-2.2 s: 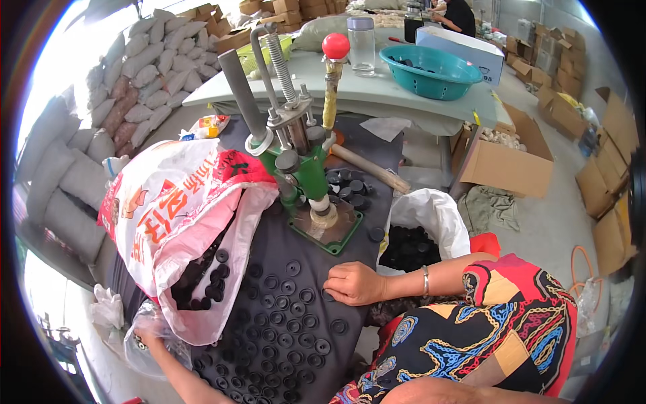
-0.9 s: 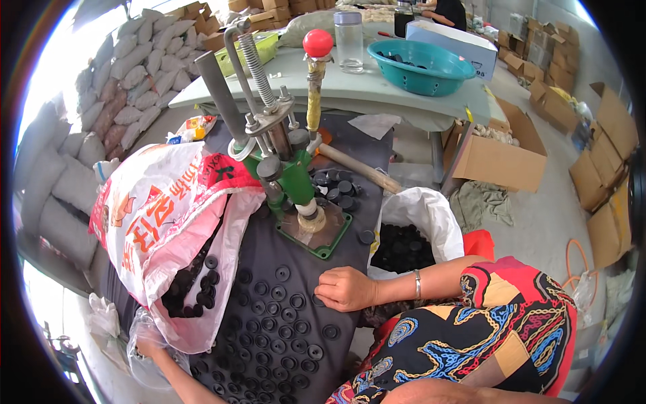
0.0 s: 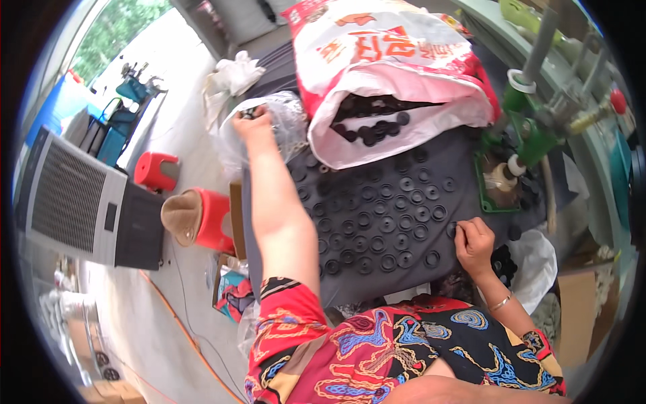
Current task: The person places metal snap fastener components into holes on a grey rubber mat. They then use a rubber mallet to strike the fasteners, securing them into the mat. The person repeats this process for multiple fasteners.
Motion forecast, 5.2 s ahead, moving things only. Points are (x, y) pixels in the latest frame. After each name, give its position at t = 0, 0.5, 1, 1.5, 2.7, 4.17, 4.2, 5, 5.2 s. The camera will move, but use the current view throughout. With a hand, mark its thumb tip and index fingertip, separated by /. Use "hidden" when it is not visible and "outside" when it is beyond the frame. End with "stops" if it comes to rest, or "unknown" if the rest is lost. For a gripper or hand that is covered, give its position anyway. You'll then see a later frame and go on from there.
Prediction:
handful of metal bearings: (250, 114) (248, 127) (318, 289) (369, 315) (350, 327) (342, 340) (342, 340) (330, 340) (330, 339)
small metal bearing: hidden hidden hidden hidden (420, 262) (405, 309) stops
left hand: (239, 113)/(239, 111) (234, 125)/(235, 120) (295, 273)/(303, 274) (354, 299)/(362, 300) (331, 314)/(341, 314) (313, 327)/(322, 313) (315, 327)/(324, 313) (307, 329)/(316, 315) (304, 329)/(314, 314)
right hand: (459, 227)/(461, 227) (463, 218)/(465, 217) (391, 286)/(385, 275) (389, 320)/(391, 316) (425, 253)/(422, 245) (333, 337)/(324, 330) (334, 335)/(325, 329) (303, 272)/(305, 264) (304, 272)/(307, 266)

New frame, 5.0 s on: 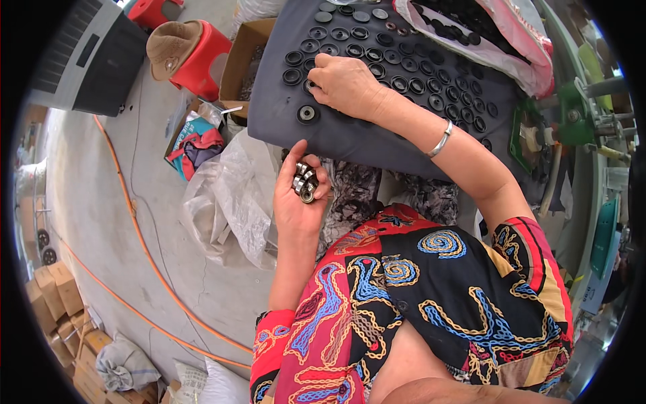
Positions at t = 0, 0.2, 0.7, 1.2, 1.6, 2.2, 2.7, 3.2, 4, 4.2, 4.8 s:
handful of metal bearings: (305, 182) (306, 180) (318, 192) (325, 190) (326, 189) (323, 183) (319, 184) (334, 186) (320, 185) (320, 187) (329, 188)
left hand: (284, 158)/(303, 143) (280, 155)/(302, 141) (288, 154)/(315, 148) (302, 154)/(324, 158) (305, 154)/(319, 159) (307, 155)/(321, 155) (303, 156)/(317, 156) (320, 151)/(331, 156) (301, 158)/(318, 153) (300, 159)/(317, 155) (313, 156)/(328, 135)
right hand: (313, 89)/(320, 82) (314, 90)/(322, 85) (319, 191)/(316, 174) (325, 167)/(321, 154) (338, 187)/(322, 159) (342, 101)/(337, 90) (337, 98)/(338, 96) (343, 166)/(346, 158) (339, 68)/(336, 60) (337, 69)/(337, 63) (336, 165)/(325, 165)

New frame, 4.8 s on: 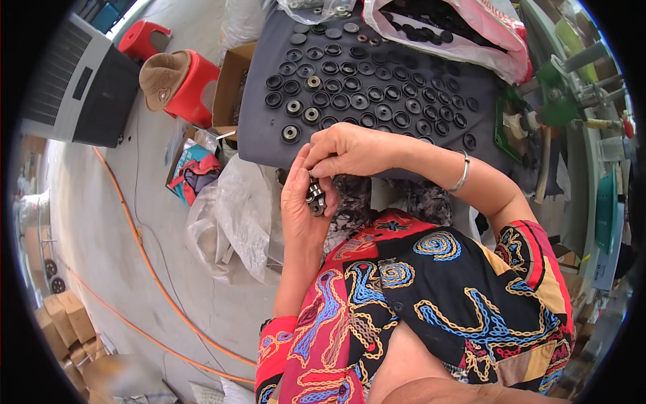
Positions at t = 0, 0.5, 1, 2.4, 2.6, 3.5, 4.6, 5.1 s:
small metal bearing: hidden (301, 131) (311, 67) hidden hidden (311, 74) stops
small metal bearing: hidden hidden hidden (299, 79) (293, 63) (290, 71) stops
left hand: (297, 168)/(311, 147) (286, 168)/(305, 151) (290, 171)/(304, 163) (291, 171)/(312, 162) (298, 177)/(312, 168) (301, 184)/(306, 163) (301, 178)/(313, 170) (309, 187)/(316, 174)
right hand: (319, 175)/(309, 176) (310, 131)/(303, 123) (314, 72)/(305, 64) (309, 84)/(297, 77) (300, 66)/(292, 60) (304, 164)/(301, 159) (305, 54)/(299, 49) (307, 38)/(301, 35)

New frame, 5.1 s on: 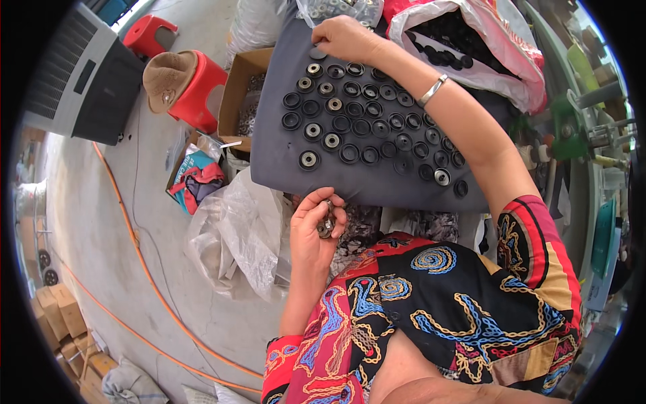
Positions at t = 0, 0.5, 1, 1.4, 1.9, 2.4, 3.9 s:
handful of metal bearings: (326, 221) (326, 223) (328, 225) (329, 225) (330, 222) (348, 228) (339, 218)
black plastic wheel: hidden hidden (321, 42) (326, 37) (325, 55) stops
left hand: (322, 202)/(329, 189) (322, 203)/(328, 191) (324, 205)/(329, 193) (321, 203)/(330, 194) (319, 198)/(330, 186) (332, 196)/(355, 198) (339, 202)/(343, 187)
right hand: (322, 51)/(316, 46) (313, 52)/(310, 44) (323, 44)/(321, 36) (323, 37)/(321, 31) (333, 42)/(328, 39) (354, 214)/(343, 208) (341, 78)/(337, 65)

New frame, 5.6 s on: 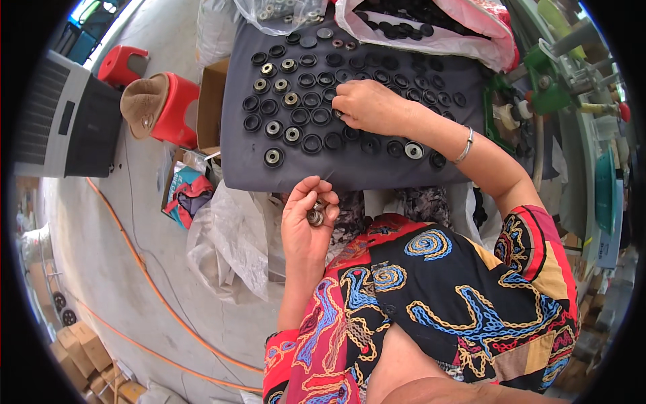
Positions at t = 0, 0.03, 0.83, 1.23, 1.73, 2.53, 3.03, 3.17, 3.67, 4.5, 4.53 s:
handful of metal bearings: (316, 213) (316, 213) (335, 208) (326, 213) (323, 212) hidden hidden hidden hidden hidden hidden
small metal bearing: hidden hidden hidden hidden hidden (335, 213) (373, 76) (368, 75) (359, 77) stops
small metal bearing: hidden hidden hidden hidden hidden hidden (332, 210) (331, 210) (329, 209) (355, 186) (357, 172)
left hand: (309, 192)/(313, 179) (309, 191)/(314, 179) (308, 172)/(332, 167) (302, 178)/(329, 169) (300, 178)/(326, 170) (309, 174)/(341, 163) (306, 175)/(334, 170) (305, 175)/(332, 170) (300, 175)/(329, 169) (307, 171)/(338, 164) (307, 170)/(336, 164)
right hand: (347, 117)/(344, 109) (347, 117)/(345, 109) (343, 198)/(338, 190) (351, 77)/(348, 67) (348, 77)/(348, 72) (346, 216)/(338, 208) (371, 84)/(366, 74) (370, 80)/(364, 70) (363, 80)/(359, 71) (363, 186)/(354, 180) (367, 172)/(358, 165)

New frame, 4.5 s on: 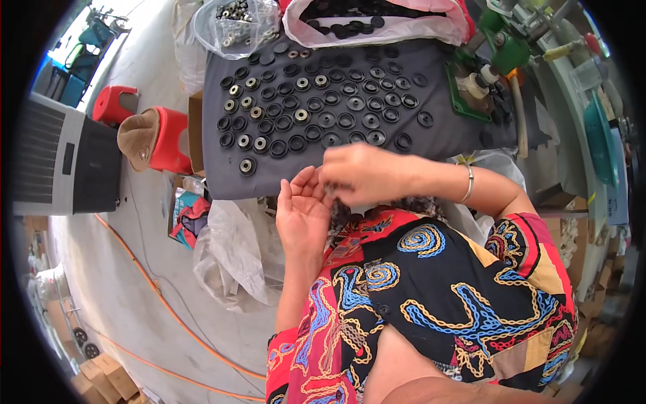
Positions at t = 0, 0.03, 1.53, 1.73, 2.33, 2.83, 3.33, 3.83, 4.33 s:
small metal bearing: (329, 189) (330, 174) (326, 120) (326, 120) (326, 120) (326, 120) (326, 120) hidden hidden
handful of metal bearings: hidden hidden hidden hidden hidden hidden (245, 2) (231, 17) (316, 170)
left hand: (282, 180)/(311, 169) (282, 180)/(310, 169) (221, 61)/(226, 50) (232, 24)/(235, 18) (281, 10)/(276, 9) outside/(258, 3) (229, 0)/(234, 1) (210, 18)/(214, 14) (300, 140)/(312, 139)
right hand: (337, 188)/(326, 183) (339, 173)/(328, 167) (451, 108)/(453, 108) (446, 110)/(450, 108) (457, 120)/(456, 119) (454, 119)/(453, 120) (450, 117)/(450, 118) (444, 105)/(445, 107) (403, 136)/(396, 120)

